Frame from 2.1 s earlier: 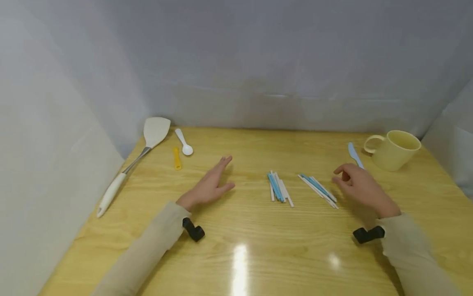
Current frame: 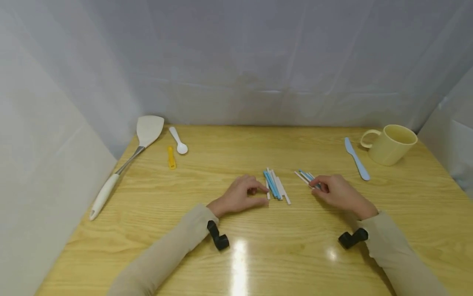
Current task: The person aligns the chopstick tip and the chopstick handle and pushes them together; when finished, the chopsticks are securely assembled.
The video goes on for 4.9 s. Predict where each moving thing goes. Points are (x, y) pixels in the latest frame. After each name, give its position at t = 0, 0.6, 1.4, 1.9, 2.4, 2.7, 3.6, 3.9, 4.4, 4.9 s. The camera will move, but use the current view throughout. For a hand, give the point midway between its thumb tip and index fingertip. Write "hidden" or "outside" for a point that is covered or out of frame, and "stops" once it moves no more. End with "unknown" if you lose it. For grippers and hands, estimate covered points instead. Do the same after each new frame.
pale pink chopstick handle: (268, 187) (265, 187) (261, 189) (260, 183) (256, 172) (258, 173) (258, 171) (260, 170) (258, 169) (263, 176)
pale pink chopstick tip: (305, 180) (305, 180) (305, 180) (307, 180) (305, 181) (305, 179) (298, 175) (295, 164) (292, 160) (284, 150)
left hand: (261, 196) (260, 195) (254, 195) (248, 189) (242, 179) (244, 180) (245, 178) (246, 177) (251, 179) (254, 184)
right hand: (302, 188) (299, 186) (307, 188) (305, 189) (300, 190) (299, 188) (295, 178) (290, 171) (281, 162) (273, 150)

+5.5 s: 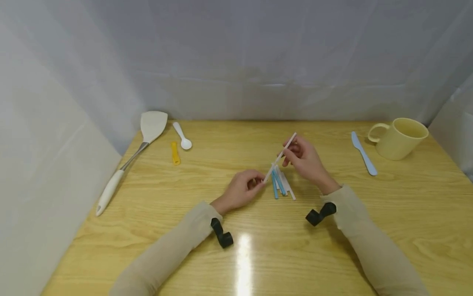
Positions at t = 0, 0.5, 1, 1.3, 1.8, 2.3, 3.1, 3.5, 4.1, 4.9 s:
pale pink chopstick handle: (270, 172) (269, 174) (269, 174) (267, 175) (270, 181) (272, 196) (268, 194) (253, 190) (230, 185) (207, 187)
pale pink chopstick tip: (286, 147) (285, 148) (283, 149) (283, 149) (284, 147) (270, 160) (269, 159) (252, 156) (229, 154) (210, 161)
left hand: (259, 181) (258, 183) (258, 185) (257, 185) (262, 187) (268, 190) (264, 189) (250, 183) (228, 178) (205, 179)
right hand: (276, 149) (274, 152) (272, 153) (271, 154) (271, 153) (263, 165) (279, 162) (301, 164) (310, 177) (309, 181)

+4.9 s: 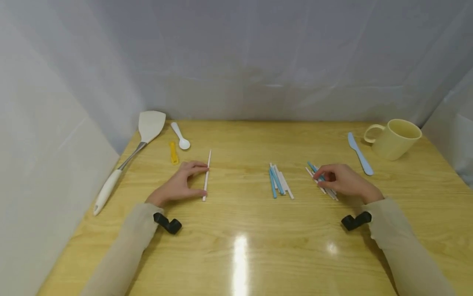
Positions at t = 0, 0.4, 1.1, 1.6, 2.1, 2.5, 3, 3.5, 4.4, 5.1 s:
pale pink chopstick tip: (315, 179) (313, 180) (311, 181) (303, 178) stops
blue chopstick handle: (277, 180) (277, 180) (277, 180) (277, 180) (277, 180) (277, 180) (277, 180) (279, 185) (278, 185) (254, 202)
left hand: (204, 179) (199, 177) (205, 171) (232, 172) (257, 176) (265, 166) (269, 166) (269, 169) stops

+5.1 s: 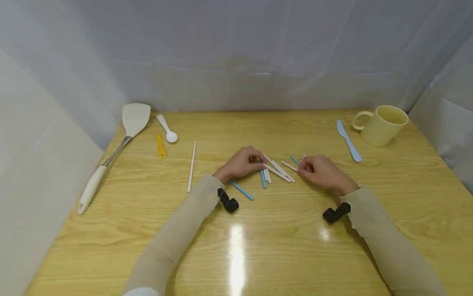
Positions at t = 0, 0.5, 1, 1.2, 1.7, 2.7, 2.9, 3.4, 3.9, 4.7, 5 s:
pale pink chopstick handle: (278, 173) (271, 156) (273, 150) (275, 150) (277, 153) (271, 176) (273, 175) (273, 176) (279, 173) stops
pale pink chopstick tip: (292, 168) (293, 164) (294, 152) (304, 147) (307, 145) (306, 148) (303, 147) stops
left hand: (259, 165) (250, 154) (252, 153) (252, 152) (255, 153) (271, 158) (272, 161) (274, 165) (277, 168) (277, 168) (278, 163)
right hand: (290, 171) (289, 168) (292, 162) (297, 158) (298, 155) (292, 153) (290, 151) (286, 152) (287, 154) (284, 156) (284, 157)

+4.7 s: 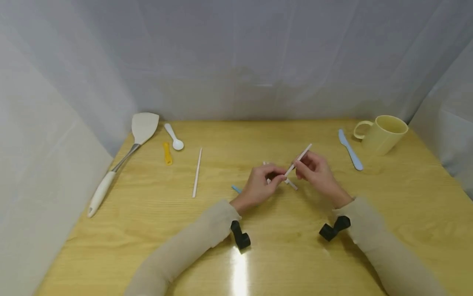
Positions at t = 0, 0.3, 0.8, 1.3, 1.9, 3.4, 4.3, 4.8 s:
pale pink chopstick handle: (283, 178) (283, 178) (258, 185) (226, 182) (209, 188) (202, 185) (199, 184) (199, 184)
pale pink chopstick tip: (301, 156) (301, 153) (269, 152) (230, 149) (226, 165) (207, 161) (203, 159) (202, 159)
left hand: (279, 173) (281, 169) (258, 172) (224, 170) (211, 174) (202, 176) (198, 170) (196, 169)
right hand: (286, 163) (286, 163) (287, 165) (293, 166) (294, 167) (303, 173) (307, 179) (307, 179)

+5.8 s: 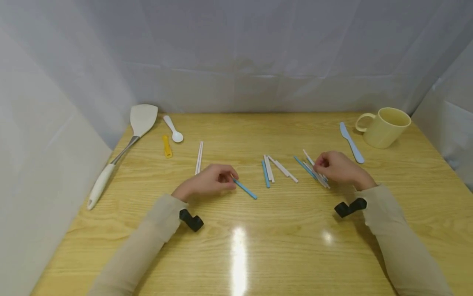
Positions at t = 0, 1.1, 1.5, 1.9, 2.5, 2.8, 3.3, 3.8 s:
blue chopstick handle: (245, 188) (263, 184) (268, 188) stops
pale pink chopstick tip: (310, 160) (318, 149) (319, 149) (322, 147) (320, 148) (324, 146) (321, 147) (319, 147)
pale pink chopstick handle: (287, 173) (287, 173) (287, 173) (287, 173) (288, 177) (290, 167) (285, 160) (280, 155)
left hand: (231, 182) (254, 177) (262, 166) (283, 171) (287, 178) (286, 168) (280, 159) (276, 156)
right hand: (306, 168) (305, 155) (306, 152) (308, 151) (308, 152) (310, 150) (306, 151) (304, 151)

